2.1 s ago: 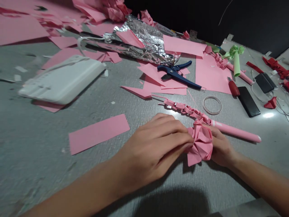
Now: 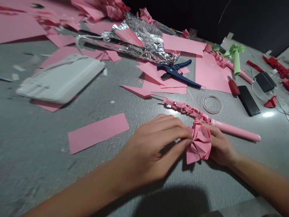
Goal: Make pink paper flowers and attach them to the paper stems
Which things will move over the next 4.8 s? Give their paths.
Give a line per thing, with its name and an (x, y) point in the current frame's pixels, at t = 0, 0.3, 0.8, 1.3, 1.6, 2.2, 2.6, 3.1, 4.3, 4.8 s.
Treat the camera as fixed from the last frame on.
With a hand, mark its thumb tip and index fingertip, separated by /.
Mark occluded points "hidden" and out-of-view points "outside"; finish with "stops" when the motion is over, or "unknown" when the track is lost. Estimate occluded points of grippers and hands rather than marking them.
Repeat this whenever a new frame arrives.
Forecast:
left hand: (188, 138)/(194, 145) (189, 137)/(193, 143) (187, 136)/(193, 145) (187, 138)/(192, 145) (187, 136)/(193, 146) (186, 137)/(193, 145) (184, 133)/(188, 144) (187, 139)/(193, 149) (185, 137)/(191, 146) (185, 135)/(191, 145)
right hand: (199, 137)/(194, 141) (199, 137)/(195, 141) (199, 138)/(195, 142) (198, 138)/(194, 142) (197, 138)/(195, 142) (197, 138)/(193, 142) (200, 146)/(198, 136) (197, 141)/(199, 138) (198, 141)/(195, 139) (198, 140)/(196, 140)

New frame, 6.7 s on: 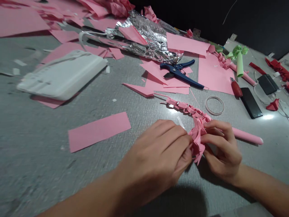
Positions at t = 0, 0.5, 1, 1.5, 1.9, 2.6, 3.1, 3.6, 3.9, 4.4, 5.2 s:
left hand: (191, 138)/(189, 150) (189, 137)/(189, 148) (189, 138)/(189, 149) (191, 138)/(189, 147) (189, 137)/(190, 146) (190, 135)/(194, 139) (189, 133)/(193, 139) (189, 134)/(193, 139) (188, 133)/(192, 139) (188, 135)/(192, 140) (189, 135)/(193, 143)
right hand: (202, 142)/(197, 142) (201, 142)/(197, 141) (201, 140)/(197, 139) (201, 142)/(196, 142) (195, 142)/(195, 138) (196, 139)/(196, 136) (196, 140)/(196, 136) (196, 141)/(195, 136) (197, 141)/(196, 136) (197, 140)/(195, 136) (200, 141)/(198, 138)

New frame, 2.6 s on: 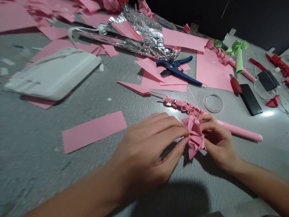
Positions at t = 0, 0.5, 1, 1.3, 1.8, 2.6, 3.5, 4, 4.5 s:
left hand: (187, 134)/(191, 138) (186, 132)/(191, 138) (186, 133)/(190, 138) (185, 132)/(189, 137) (185, 133)/(189, 139) (186, 134)/(190, 142) (189, 134)/(193, 145) stops
right hand: (194, 138)/(193, 134) (194, 139)/(193, 135) (194, 140)/(193, 134) (195, 139)/(193, 134) (194, 139)/(193, 134) (198, 139)/(196, 137) stops

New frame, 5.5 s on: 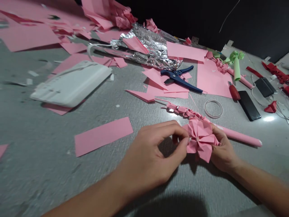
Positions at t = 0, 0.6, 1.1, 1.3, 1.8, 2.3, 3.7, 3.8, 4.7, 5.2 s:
pink paper flower: (200, 140) (200, 137) (202, 137) (203, 138) (207, 132) (191, 161) stops
pink paper stem with looped chain: (229, 134) (229, 134) (229, 134) (229, 134) (229, 134) (225, 132) (211, 136) stops
left hand: (186, 136)/(191, 146) (180, 137)/(191, 145) (181, 142)/(201, 139) (185, 143)/(203, 142) (186, 129)/(191, 115) (188, 141)/(187, 146) (192, 116)/(195, 119) (192, 118)/(195, 120) (190, 118)/(194, 119) (188, 118)/(195, 122)
right hand: (199, 148)/(198, 135) (202, 147)/(200, 135) (203, 146)/(201, 135) (203, 146)/(200, 135) (209, 139)/(205, 129) (222, 124)/(217, 120) (193, 126)/(183, 124) (193, 128)/(182, 122) (193, 127)/(181, 118) (197, 129)/(182, 118)

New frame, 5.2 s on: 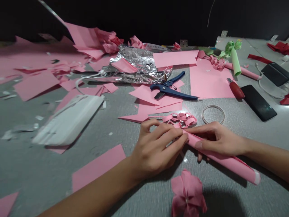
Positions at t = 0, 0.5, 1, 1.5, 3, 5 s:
pink paper flower: (188, 194) (188, 194) (188, 194) (188, 194) (188, 194) (173, 174)
pink paper stem with looped chain: (210, 153) (210, 152) (210, 151) (211, 151) (205, 146) (189, 165)
left hand: (181, 137)/(189, 140) (181, 140)/(189, 140) (181, 139)/(188, 139) (184, 135)/(187, 136) (116, 216)/outside (173, 154)/(174, 137)
right hand: (193, 150)/(176, 136) (191, 144)/(176, 135) (192, 145)/(176, 133) (192, 145)/(177, 133) (194, 144)/(181, 128) (196, 162)/(181, 154)

